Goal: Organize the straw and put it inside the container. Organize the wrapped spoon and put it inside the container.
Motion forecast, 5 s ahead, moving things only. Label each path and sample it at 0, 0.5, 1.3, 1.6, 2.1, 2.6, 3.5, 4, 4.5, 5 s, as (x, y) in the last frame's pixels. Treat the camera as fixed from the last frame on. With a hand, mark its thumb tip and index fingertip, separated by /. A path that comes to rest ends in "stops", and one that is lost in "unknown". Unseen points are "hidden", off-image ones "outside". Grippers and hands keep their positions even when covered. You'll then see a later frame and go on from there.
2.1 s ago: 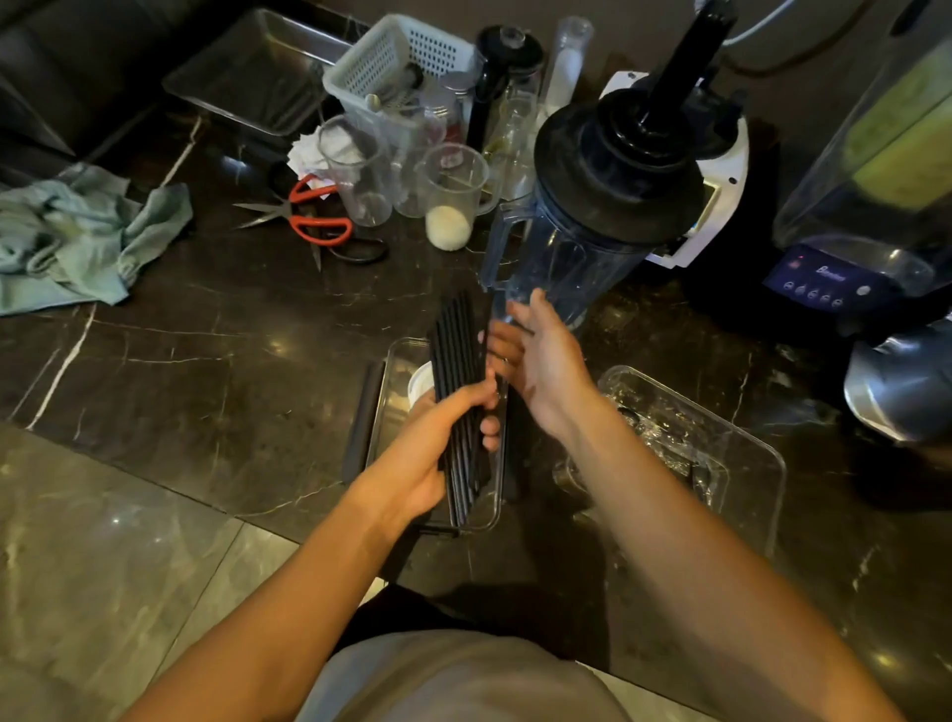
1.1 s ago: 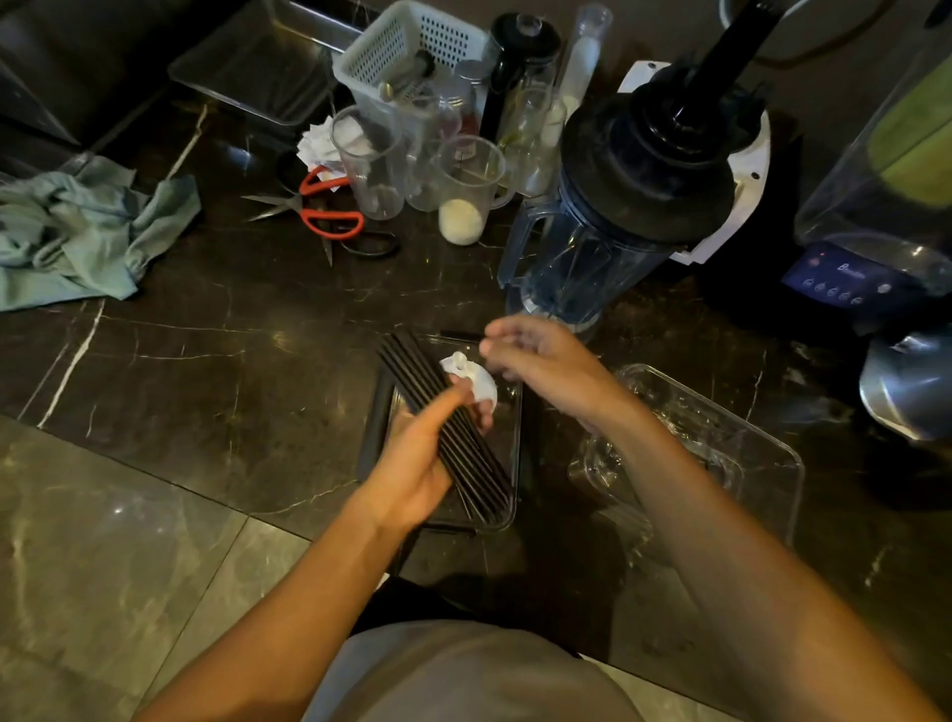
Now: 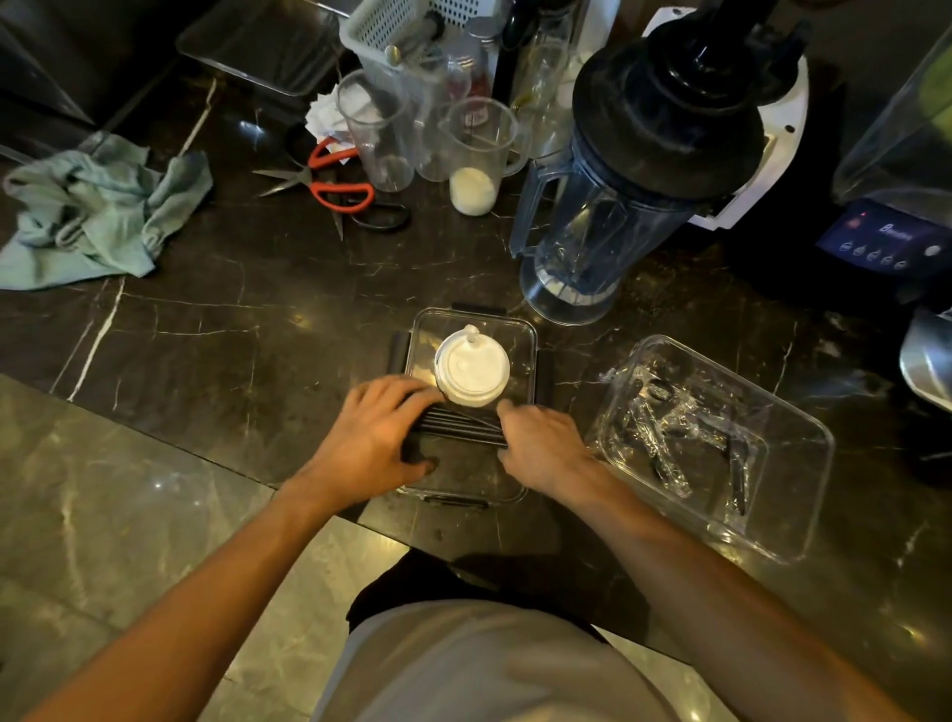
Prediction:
bundle of black straws: (451, 424) (463, 409) (472, 406) (477, 411) (472, 411) (454, 407) stops
left hand: (432, 470)/(437, 390) (439, 421)/(444, 381) (448, 433)/(444, 365) (449, 448)/(444, 362) (477, 443)/(481, 351) (702, 444)/(703, 401) (671, 461)/(669, 448) (713, 441)/(701, 410) (718, 430)/(713, 418) (718, 425)/(725, 428)
right hand: (501, 446)/(501, 419) (498, 433)/(509, 383) (498, 437)/(519, 369) (504, 451)/(521, 379) (615, 403)/(631, 373) (676, 477)/(696, 437) (738, 457)/(721, 438) (747, 439)/(741, 423) (745, 448)/(742, 424) (760, 459)/(760, 430)

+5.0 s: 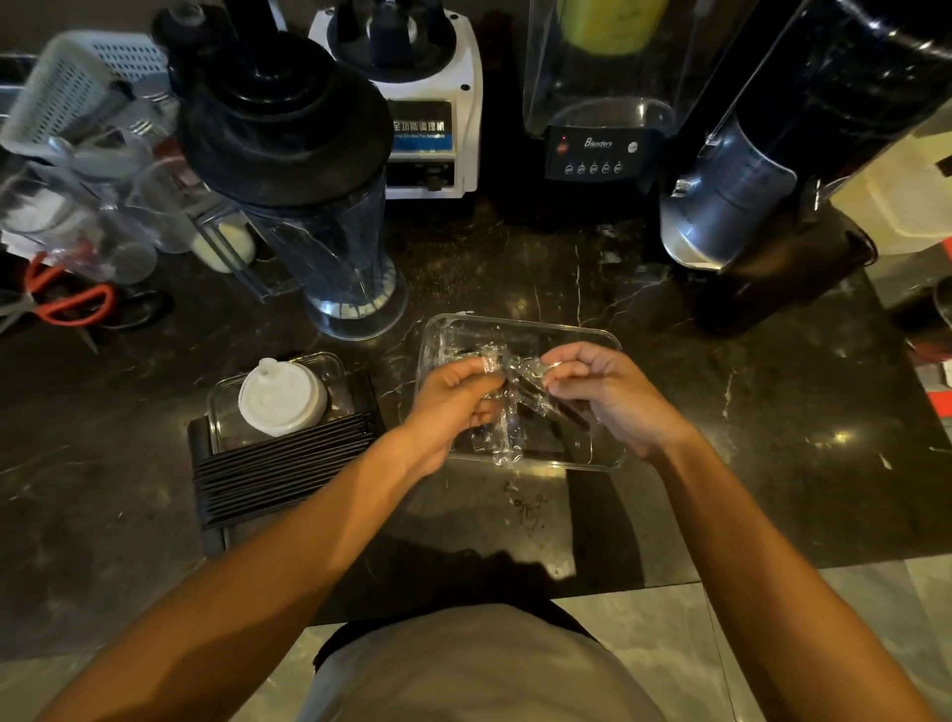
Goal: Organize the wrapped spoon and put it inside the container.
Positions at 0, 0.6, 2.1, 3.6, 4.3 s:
bunch of plastic-wrapped black spoons: (516, 399) (497, 403) (489, 375) (397, 382) (404, 387)
left hand: (504, 378)/(510, 378) (507, 412)/(508, 389) (479, 360)/(494, 358) (396, 362)/(414, 366) (398, 373)/(411, 375)
right hand: (550, 391)/(540, 366) (564, 361)/(555, 354) (562, 382)/(551, 381) (501, 406)/(488, 386) (518, 427)/(516, 425)

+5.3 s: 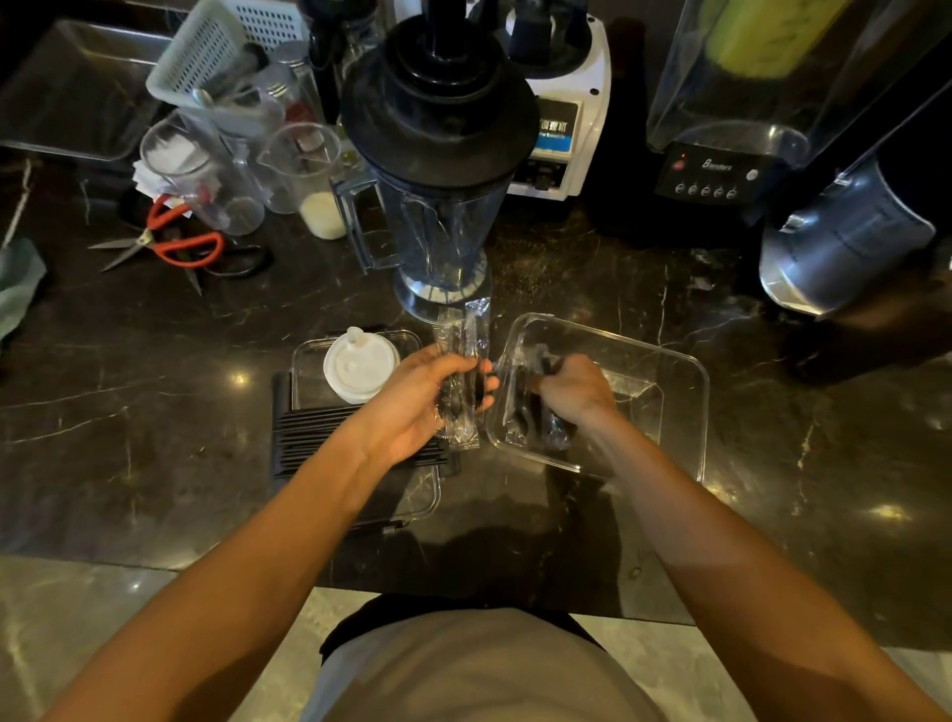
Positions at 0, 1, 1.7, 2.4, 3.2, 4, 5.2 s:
bunch of plastic-wrapped black spoons: (463, 378) (493, 378) (572, 391) (576, 410) (576, 407) (591, 402) (595, 404)
left hand: (478, 363)/(483, 360) (514, 365)/(525, 364) (609, 419)/(617, 401) (610, 423)/(608, 386) (592, 377)/(589, 365) (585, 403)/(581, 387) (564, 414)/(597, 357)
right hand: (533, 379)/(538, 387) (577, 367)/(580, 369) (603, 358)/(605, 367) (615, 423)/(615, 396) (616, 419)/(625, 388) (614, 438)/(609, 454) (607, 441)/(610, 458)

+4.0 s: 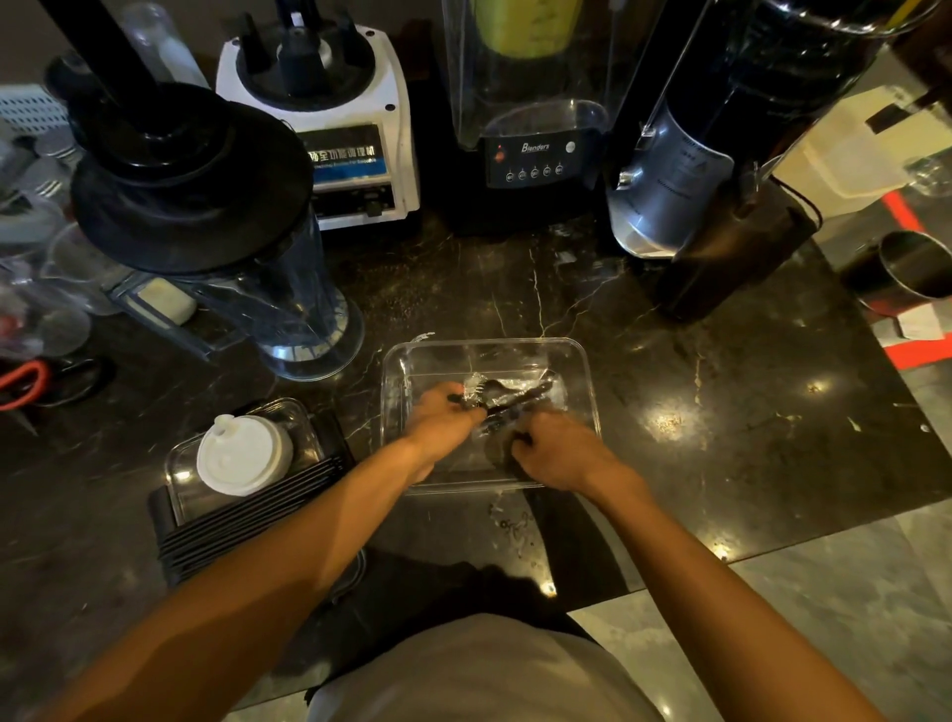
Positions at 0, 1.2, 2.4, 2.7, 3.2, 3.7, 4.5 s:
bundle of black straws: (248, 520) (248, 520) (248, 520) (248, 520) (248, 520) (292, 513) (295, 523)
left hand: (482, 414)/(475, 398) (468, 430)/(481, 365) (484, 425)/(477, 386) (475, 432)/(471, 397) (368, 420)/(354, 390) (241, 587)/(202, 525) (251, 559)/(242, 526)
right hand: (516, 441)/(518, 457) (512, 444)/(520, 460) (516, 436)/(522, 442) (519, 443)/(526, 458) (381, 410)/(380, 380) (312, 557)/(296, 468) (305, 523)/(292, 501)

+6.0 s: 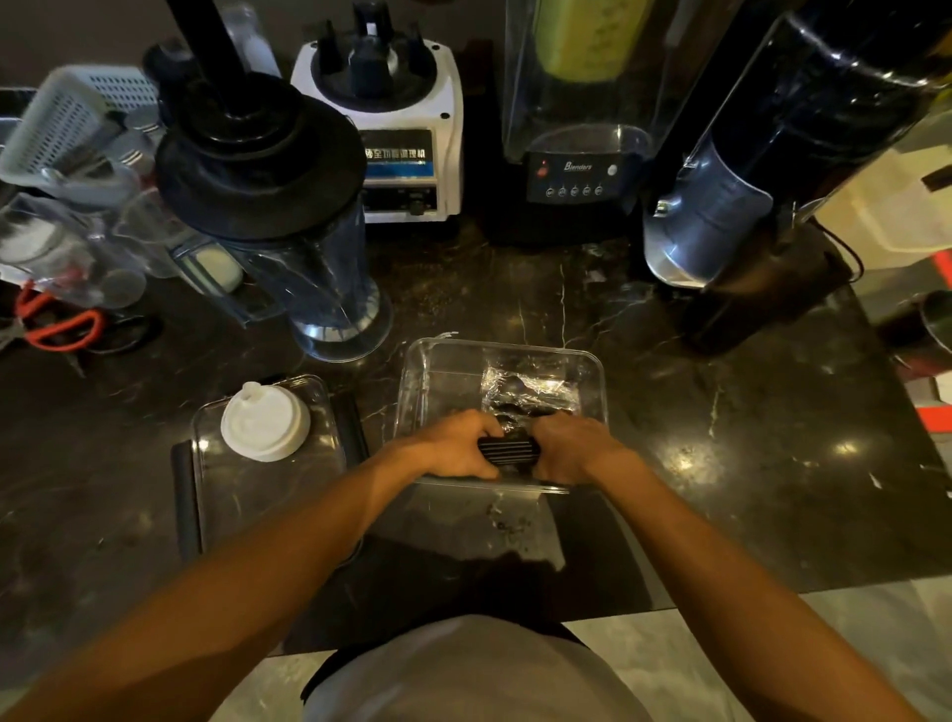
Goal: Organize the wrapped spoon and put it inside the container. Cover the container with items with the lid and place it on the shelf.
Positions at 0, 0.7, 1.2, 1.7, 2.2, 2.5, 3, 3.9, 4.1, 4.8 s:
stack of white cup lids: (265, 421) (265, 421) (265, 421) (265, 421) (263, 425) (251, 421) (338, 352) (471, 394) (459, 393) (450, 390)
left hand: (493, 477)/(506, 454) (482, 462)/(496, 436) (449, 431)/(462, 411) (237, 402)/(204, 369) (239, 432)/(243, 435) (233, 422)/(232, 419) (322, 349)/(315, 354) (472, 406)/(454, 395) (479, 400)/(453, 385) (476, 386)/(452, 372)
right hand: (530, 462)/(529, 452) (532, 448)/(530, 437) (472, 396)/(469, 395) (293, 382)/(302, 358) (273, 422)/(296, 406) (256, 414)/(274, 412) (361, 339)/(383, 341) (493, 385)/(504, 391) (483, 383)/(492, 386) (474, 384)/(481, 386)

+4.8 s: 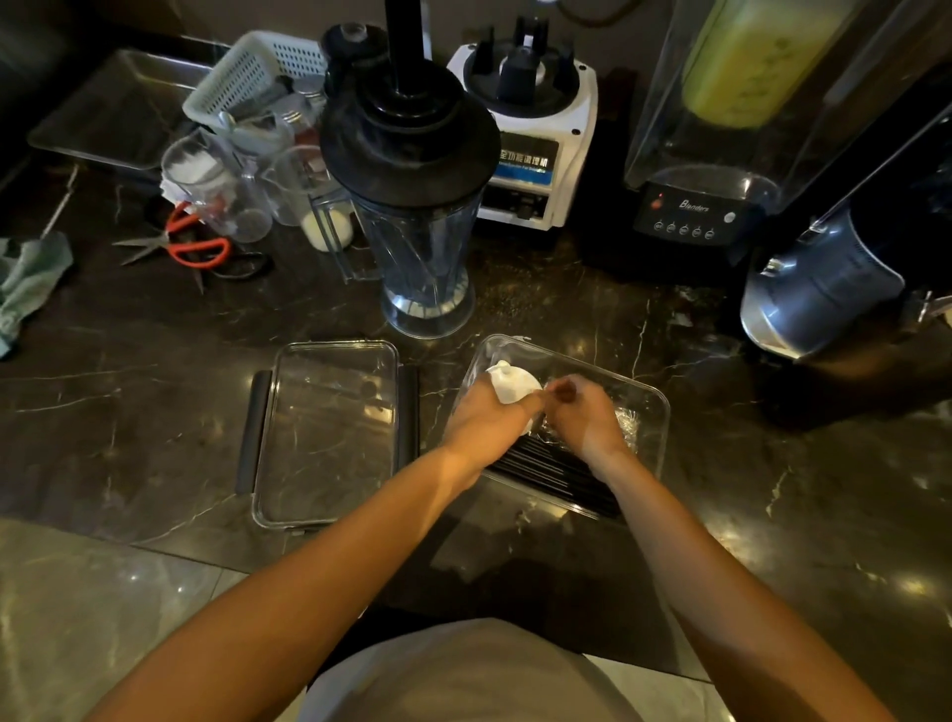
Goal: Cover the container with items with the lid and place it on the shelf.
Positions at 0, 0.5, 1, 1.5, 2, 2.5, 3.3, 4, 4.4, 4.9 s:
clear container lid with dark clips: (329, 435) (329, 435) (329, 435) (328, 434) (322, 410) (344, 341) (538, 416) (562, 430) stops
left hand: (542, 391)/(521, 373) (417, 358)/(406, 335) (298, 413)/(257, 385) (261, 415)/(259, 429) (269, 353)/(273, 380) (295, 289)/(294, 296) (430, 333)/(438, 353) (468, 382)/(459, 388) (457, 384)/(459, 395) (461, 382)/(470, 380)
right hand: (536, 391)/(542, 395) (436, 358)/(451, 327) (353, 427)/(377, 387) (355, 440)/(383, 390) (350, 430)/(357, 407) (403, 417)/(394, 424) (648, 444)/(641, 404) (672, 428)/(662, 433) (665, 421)/(660, 430) (675, 439)/(658, 479)

